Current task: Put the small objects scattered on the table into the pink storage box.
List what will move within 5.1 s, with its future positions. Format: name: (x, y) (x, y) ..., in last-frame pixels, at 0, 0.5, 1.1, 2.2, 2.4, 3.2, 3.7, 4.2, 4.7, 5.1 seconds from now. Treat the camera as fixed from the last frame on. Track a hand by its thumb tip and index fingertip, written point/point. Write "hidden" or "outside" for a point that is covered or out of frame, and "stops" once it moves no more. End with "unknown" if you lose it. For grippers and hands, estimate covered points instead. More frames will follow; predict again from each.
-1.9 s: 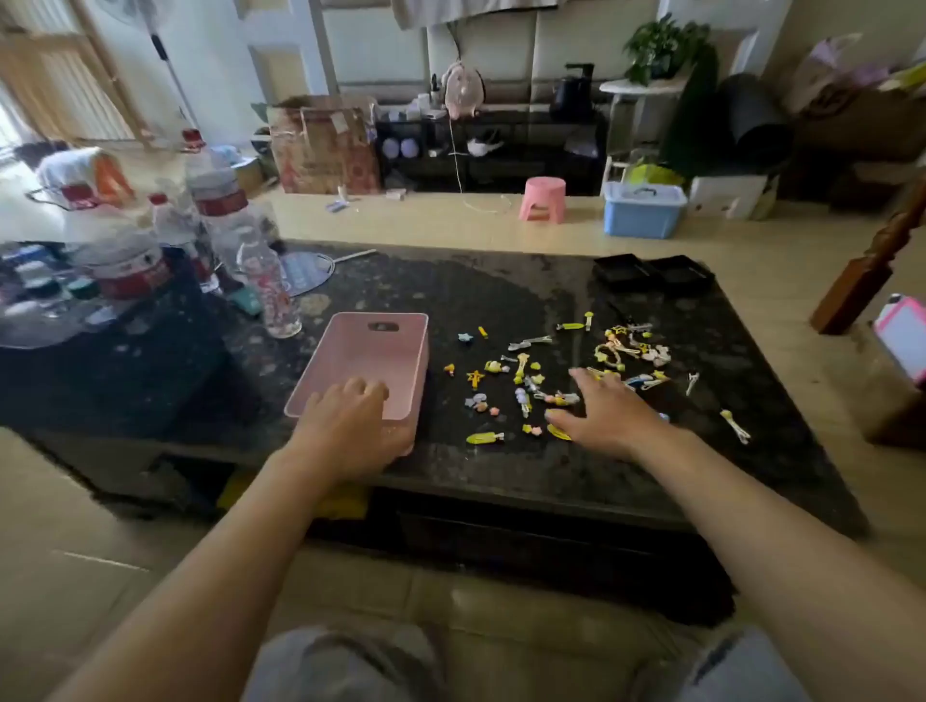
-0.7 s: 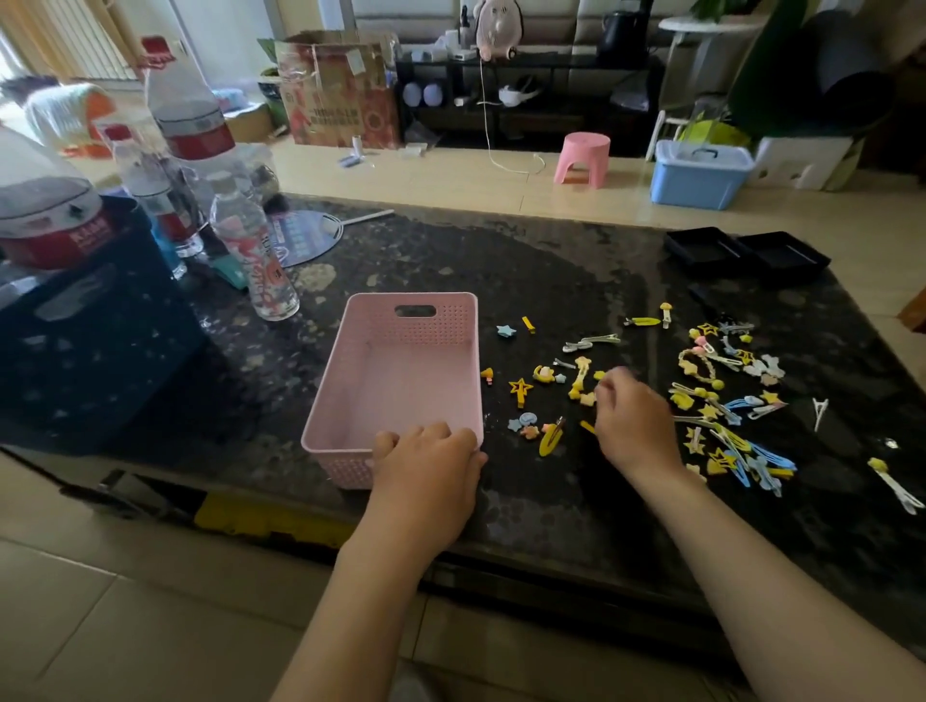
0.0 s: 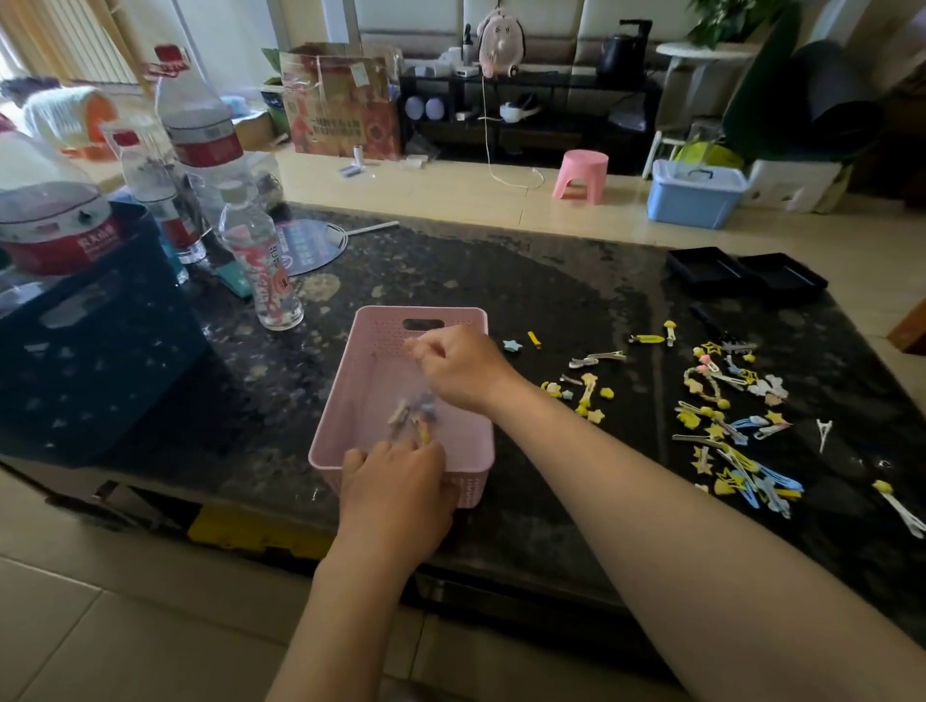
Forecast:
pink storage box: (405, 394) (409, 394) (408, 394) (409, 393) (404, 383) (403, 383) (404, 382) (410, 381) (434, 383) (434, 383)
bunch of pale blue hair clips: (414, 414) (430, 374) stops
bunch of yellow novelty clips: (561, 389) (561, 389) (539, 406) (451, 416) stops
blue star clip: (512, 346) (512, 346) (512, 346) (509, 340) (509, 339) (482, 358) (436, 390) stops
pair of silver hair clips: (596, 359) (596, 359) (596, 359) (596, 359) (596, 359) (596, 359) (596, 359) (580, 382) (555, 328) (400, 423)
left hand: (456, 465)/(447, 460) (463, 464)/(450, 472) (462, 465)/(451, 470) (460, 463)/(451, 469) (455, 451)/(444, 454) (453, 452)/(446, 450) (458, 447)/(451, 451) (465, 447)/(455, 451) (484, 450)/(472, 458) (484, 451)/(474, 455)
right hand: (411, 340)/(414, 366) (506, 426)/(531, 381) (546, 399)/(536, 393) (485, 397)/(506, 333) (475, 381)/(470, 347) (456, 304)/(448, 295) (554, 372)/(581, 315) (584, 383)/(568, 372) (551, 324)/(540, 310) (503, 340)/(505, 306)

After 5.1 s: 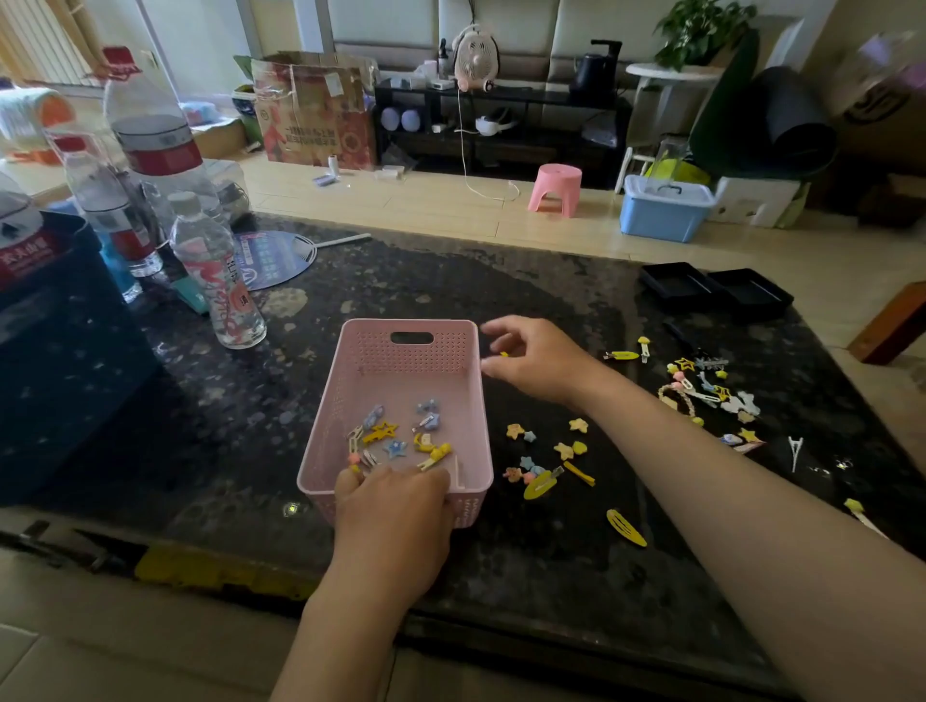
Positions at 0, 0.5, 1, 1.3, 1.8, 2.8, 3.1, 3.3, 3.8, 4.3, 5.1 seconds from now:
pink storage box: (399, 410) (401, 410) (402, 410) (401, 409) (400, 410) (401, 410) (401, 409) (402, 409) (402, 409) (403, 408) (467, 403)
yellow oval hair clip: (541, 485) (555, 480) (567, 476) (519, 402) (383, 440) (383, 440) (383, 440) (383, 440) (383, 440) (383, 440) hidden
pink and blue star clip: (525, 469) (525, 469) (525, 469) (525, 469) (525, 469) (508, 414) hidden hidden hidden hidden hidden
small orange-yellow bar clip: (504, 354) (504, 354) (504, 354) (504, 354) (504, 354) (504, 354) (504, 354) (504, 354) (501, 365) (468, 339) hidden
pale yellow star clip: (564, 452) (564, 452) (564, 452) (564, 452) (564, 452) (564, 452) (564, 452) (564, 452) (564, 452) (564, 452) (584, 462)
left hand: (453, 483)/(443, 487) (453, 484)/(441, 491) (453, 484)/(441, 490) (454, 484)/(441, 488) (456, 489)/(426, 477) (461, 489)/(429, 487) (459, 492)/(430, 484) (459, 489)/(429, 488) (452, 495)/(426, 491) (457, 489)/(436, 487) (520, 480)/(488, 477)
right hand: (474, 362)/(476, 325) (518, 468)/(500, 450) (538, 449)/(523, 450) (496, 372)/(492, 366) (498, 389)/(502, 363) (503, 399)/(504, 397) (461, 403)/(448, 384) (519, 378)/(515, 355) (509, 371)/(509, 371) (465, 343)/(462, 338) (571, 460)/(560, 447)

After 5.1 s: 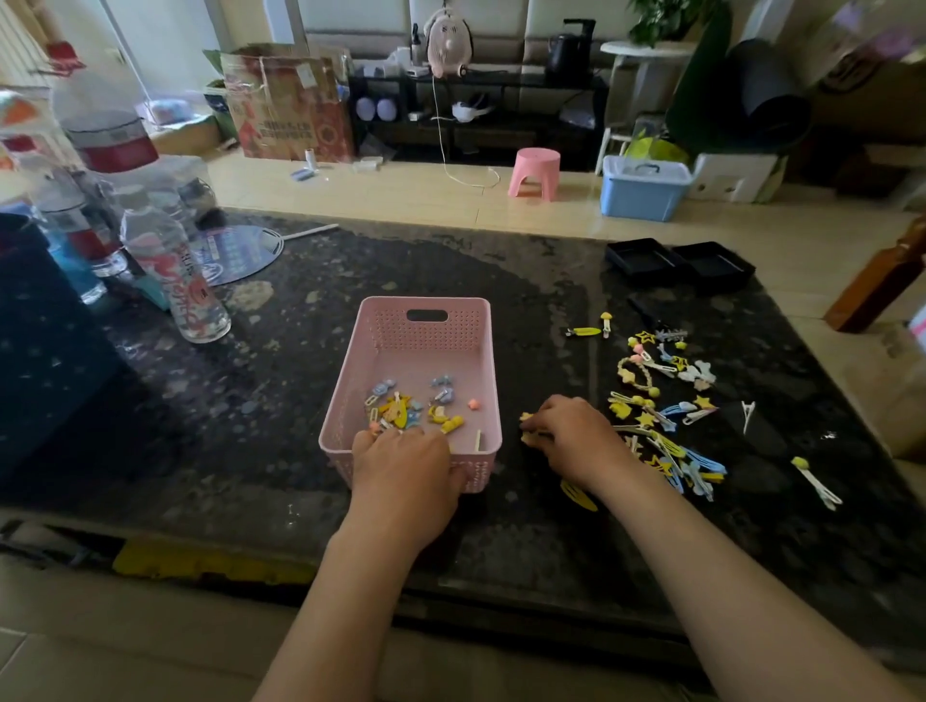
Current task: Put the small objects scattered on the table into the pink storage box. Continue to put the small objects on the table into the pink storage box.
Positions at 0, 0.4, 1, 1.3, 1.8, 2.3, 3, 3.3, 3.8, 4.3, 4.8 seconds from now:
pale yellow star clip: (528, 431) (529, 421) (534, 421) (541, 443) (513, 370) hidden hidden hidden hidden hidden hidden
yellow snap clip and bar clip: (579, 496) (579, 496) (579, 496) (579, 496) (579, 496) (574, 488) (566, 476) (568, 491) (578, 497) (505, 391) (412, 404)
right hand: (526, 433)/(518, 422) (531, 421)/(532, 423) (530, 452)/(507, 396) (551, 448)/(527, 436) (509, 367)/(514, 369) (557, 507)/(531, 421) (557, 451)/(546, 444) (547, 467)/(543, 453) (562, 473)/(562, 453) (512, 361)/(505, 362) (513, 373)/(515, 338)

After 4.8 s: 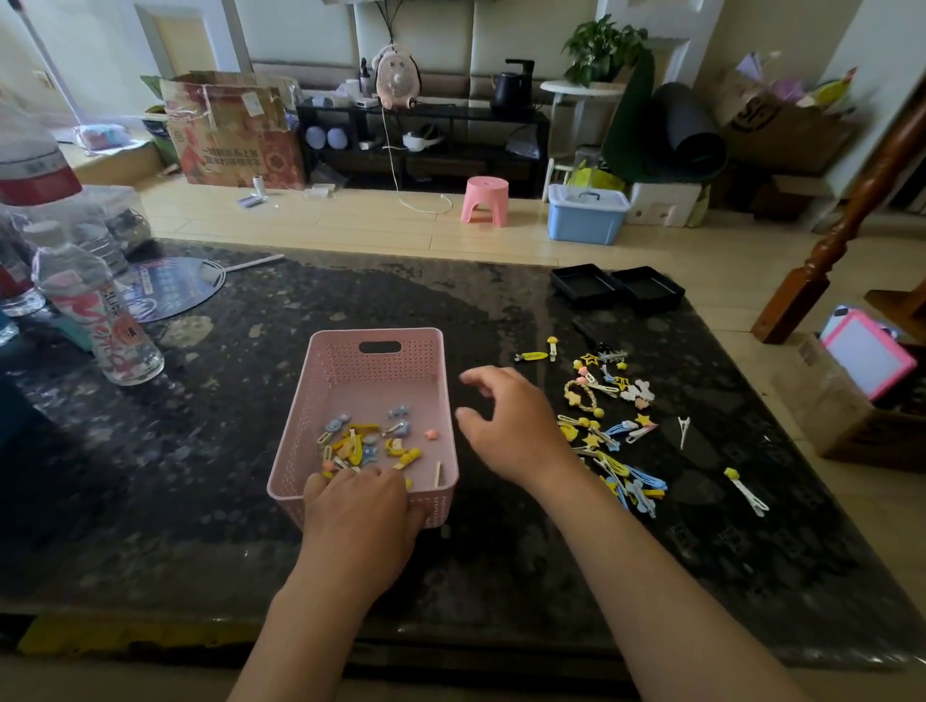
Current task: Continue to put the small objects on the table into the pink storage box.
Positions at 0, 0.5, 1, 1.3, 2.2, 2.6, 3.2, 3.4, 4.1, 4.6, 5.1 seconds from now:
pink storage box: (368, 415) (418, 416) stops
bunch of long blue and yellow clips: (637, 486) (623, 475) (611, 464) (559, 408) (407, 449) (407, 449) hidden hidden hidden hidden hidden
bunch of yellow star clips: hidden (589, 478) (589, 478) (589, 478) (586, 468) (583, 442) (441, 461) (441, 461) hidden hidden hidden
yellow hollow star clip: hidden hidden (619, 511) (619, 511) (619, 511) (619, 511) (619, 511) (619, 511) (562, 442) (439, 459) hidden
long white clip with yellow flower: (747, 491) (747, 491) (747, 491) (747, 491) (747, 491) (747, 491) (747, 491) (747, 491) (747, 491) (747, 491) (661, 466)
left hand: (428, 486)/(405, 481) (473, 492)/(446, 491) (474, 490)/(447, 490) (473, 494)/(444, 489) (476, 494)/(445, 495) (475, 494)/(446, 494) (470, 494)/(445, 491) (473, 493)/(444, 494) stops
right hand: (459, 404)/(460, 369) (577, 503)/(584, 442) (608, 452)/(599, 446) (553, 390)/(557, 381) (565, 479)/(588, 462) (577, 453)/(581, 450) (446, 426)/(456, 376) (518, 409)/(519, 371) (554, 434)/(564, 437) (531, 386)/(532, 380) (705, 484)/(713, 472)

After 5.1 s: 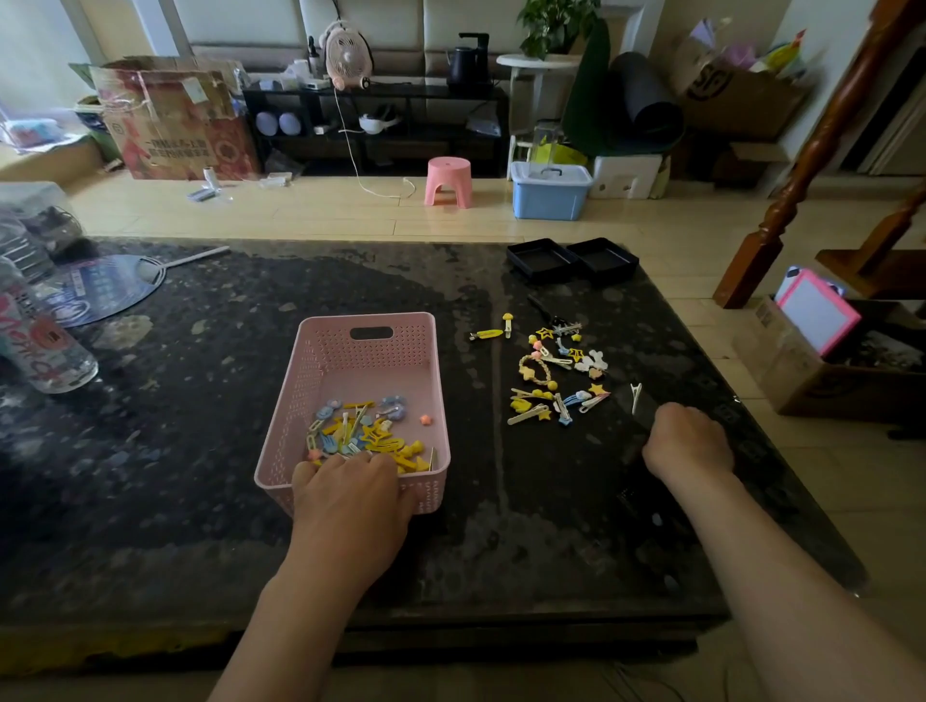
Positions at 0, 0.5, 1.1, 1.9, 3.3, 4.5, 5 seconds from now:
long white clip with yellow flower: (600, 433) (496, 411) hidden hidden hidden hidden hidden
small white hair clip: (635, 397) (635, 397) (635, 397) (514, 338) hidden hidden hidden
bunch of yellow and white clips: (527, 407) (527, 407) (527, 407) (527, 407) (472, 358) (370, 426) hidden
pale blue and white clip: (569, 404) (569, 404) (569, 404) (569, 404) hidden (509, 433) (421, 422)
right hand: (654, 446)/(662, 434) (501, 387)/(501, 378) (536, 420)/(576, 378) (512, 348)/(511, 336) (459, 355)/(456, 345) (508, 398)/(503, 398) (514, 386)/(546, 325)

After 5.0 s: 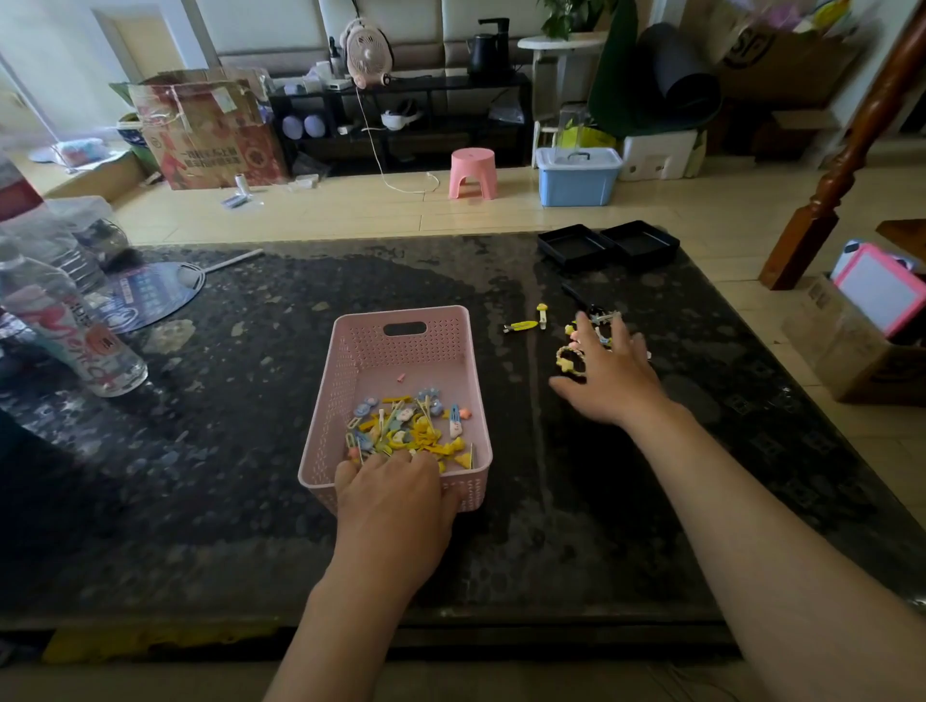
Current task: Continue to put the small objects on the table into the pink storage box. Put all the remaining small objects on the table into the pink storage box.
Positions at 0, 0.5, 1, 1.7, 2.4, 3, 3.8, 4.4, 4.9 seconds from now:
pink storage box: (399, 398) (400, 397) (398, 398) (396, 400) (424, 391) (441, 372) stops
beaded hair tie with yellow balls: (570, 359) (556, 370) (518, 319) (404, 423) hidden hidden hidden hidden hidden
white bunny hair clip: (635, 351) (635, 351) (635, 351) (635, 351) (635, 351) (635, 351) (523, 323) (455, 400) (455, 400)
left hand: (462, 472)/(435, 478) (460, 471)/(436, 477) (460, 472)/(433, 477) (464, 469)/(437, 476) (490, 463)/(465, 468) (502, 438)/(479, 447) stops
right hand: (552, 379)/(584, 314) (575, 382)/(555, 368) (515, 333)/(511, 303) (600, 425)/(592, 401) (479, 357)/(468, 349) (628, 378)/(643, 325) (526, 324)/(525, 323) (572, 357)/(592, 321) (588, 357)/(579, 355)

